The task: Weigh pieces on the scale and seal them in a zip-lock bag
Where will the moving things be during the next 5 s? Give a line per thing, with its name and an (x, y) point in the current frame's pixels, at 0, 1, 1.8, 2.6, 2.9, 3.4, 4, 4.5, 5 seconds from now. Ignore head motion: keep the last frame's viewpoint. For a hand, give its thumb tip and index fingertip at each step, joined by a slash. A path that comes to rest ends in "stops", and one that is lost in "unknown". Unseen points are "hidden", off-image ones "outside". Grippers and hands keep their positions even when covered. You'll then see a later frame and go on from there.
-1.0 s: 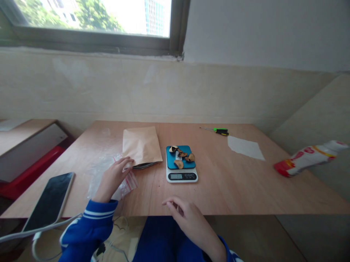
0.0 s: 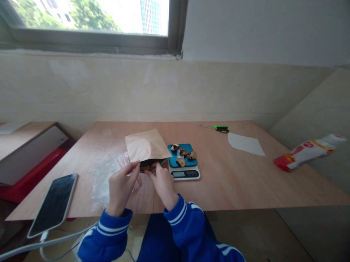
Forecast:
small brown peel piece: (151, 167) (193, 162) (190, 161) stops
small dark peel piece: hidden hidden hidden hidden hidden hidden (164, 169) (175, 155) (175, 156)
left hand: (139, 166)/(140, 164) (140, 169)/(140, 166) (140, 170)/(140, 166) (141, 173)/(142, 170) (141, 172)/(142, 169) (141, 173)/(142, 170) (133, 170)/(133, 167) (132, 173)/(133, 170) (136, 172)/(136, 169)
right hand: (147, 171)/(153, 167) (192, 164)/(196, 161) (152, 178)/(146, 174) (150, 173)/(148, 177) (154, 170)/(152, 175) (153, 172)/(150, 172) (167, 170)/(167, 171) (176, 156)/(173, 155) (208, 174)/(203, 173)

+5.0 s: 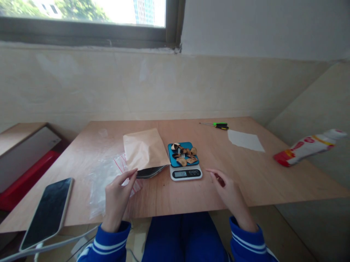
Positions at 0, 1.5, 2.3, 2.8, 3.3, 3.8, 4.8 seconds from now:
clear zip-lock bag: hidden hidden (116, 177) (116, 171) (173, 168) (165, 164) (164, 172)
left hand: (136, 174)/(136, 171) (126, 186)/(130, 178) (127, 182)/(122, 173) (129, 181)/(123, 166) (173, 195)/(171, 181) (152, 172)/(150, 161) (153, 172)/(150, 163)
right hand: (212, 174)/(206, 172) (216, 180)/(209, 178) (203, 183)/(195, 180) (192, 190)/(182, 187) (185, 182)/(183, 182) (192, 174)/(187, 174) (185, 161)/(184, 160)

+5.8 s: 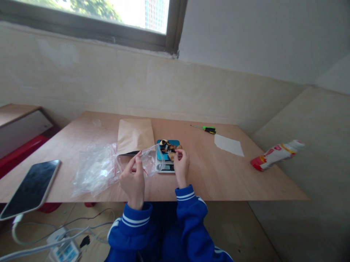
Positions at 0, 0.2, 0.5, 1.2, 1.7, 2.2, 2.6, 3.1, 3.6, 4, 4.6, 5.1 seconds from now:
clear zip-lock bag: (148, 161) (148, 161) (148, 161) (147, 163) (146, 166) (146, 165) (145, 166) (144, 165) (145, 165) (142, 165) (142, 166) (145, 169)
broad tan peel piece: (172, 155) (172, 156) (171, 155) (156, 161) hidden hidden hidden hidden hidden hidden hidden hidden
curled cream and dark peel piece: (164, 143) (164, 143) (164, 143) (164, 143) (164, 143) (164, 143) (164, 143) (164, 143) (164, 143) (164, 143) (165, 139) (157, 174)
rounded brown peel piece: (179, 148) (179, 148) (179, 148) (179, 148) (177, 146) (175, 144) (148, 166) hidden hidden hidden hidden hidden
bunch of dark peel pieces: (170, 148) (170, 148) (170, 148) (170, 148) (170, 148) (170, 148) (169, 147) (168, 149) (156, 151) (146, 164) hidden hidden
right hand: (178, 153)/(175, 152) (173, 155)/(174, 154) (170, 156)/(177, 156) (160, 153)/(164, 147) (174, 152)/(173, 146) (172, 146)/(172, 142) (164, 147)/(167, 140) (165, 151)/(169, 144) (148, 159)/(156, 137) (161, 143)/(161, 136) (164, 143)/(165, 139) (169, 153)/(165, 148)

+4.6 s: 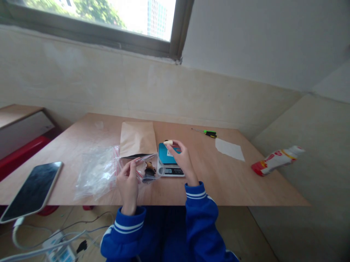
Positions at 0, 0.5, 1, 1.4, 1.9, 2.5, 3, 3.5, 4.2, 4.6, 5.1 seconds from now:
clear zip-lock bag: (145, 169) (148, 172) (160, 187) (177, 179) (174, 175) (176, 176) (177, 180) (174, 185) (173, 185) (171, 185) (168, 185)
curled cream and dark peel piece: (168, 143) (159, 178) hidden hidden hidden hidden hidden hidden hidden hidden hidden
right hand: (167, 146)/(167, 143) (172, 157)/(168, 151) (174, 170)/(172, 171) (196, 167)/(191, 168) (188, 173)/(183, 166) (194, 178)/(189, 171) (199, 180)/(194, 173) (203, 173)/(196, 174) (203, 171)/(193, 169) (199, 172)/(192, 174) (189, 174)/(186, 172)

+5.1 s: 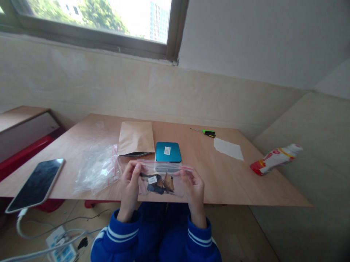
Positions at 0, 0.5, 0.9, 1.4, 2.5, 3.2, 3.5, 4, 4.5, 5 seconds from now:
clear zip-lock bag: (161, 180) (168, 181) (166, 179) (168, 178) (164, 180) (164, 179) (165, 179) (162, 179) (156, 176) (163, 174)
left hand: (139, 164)/(142, 170) (153, 168)/(152, 170) (150, 167)/(149, 169) (157, 169)/(157, 167) (161, 173)/(162, 174) (162, 170)/(162, 172) (162, 170)/(162, 169) (152, 166)/(152, 169) (135, 161)/(140, 170) (137, 160)/(147, 160)
right hand: (182, 170)/(180, 168) (186, 169)/(183, 172) (184, 170)/(182, 170) (181, 169)/(180, 171) (168, 173)/(168, 171) (169, 169)/(166, 170) (174, 168)/(170, 170) (181, 168)/(165, 171) (183, 173)/(167, 171) (180, 170)/(177, 169)

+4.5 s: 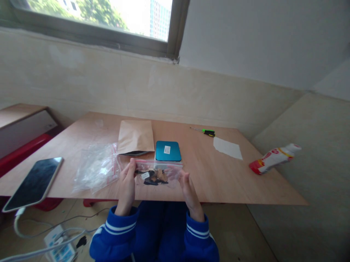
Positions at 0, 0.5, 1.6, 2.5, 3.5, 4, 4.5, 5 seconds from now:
clear zip-lock bag: (156, 175) (163, 174) (201, 155) stops
tan and black peel piece: hidden hidden hidden hidden (151, 147) (169, 150) stops
left hand: (135, 160)/(140, 169) (137, 159)/(147, 159) (126, 145)/(130, 142) (133, 142)/(135, 139) (135, 140)/(137, 138) (134, 141)/(135, 137) (135, 140)/(137, 138) (138, 144)/(140, 140)
right hand: (183, 172)/(167, 170) (180, 169)/(177, 169) (197, 160)/(200, 152) (142, 147)/(142, 145) (158, 147)/(158, 142) (174, 146)/(174, 145) (149, 147)/(143, 147) (147, 148)/(146, 149)

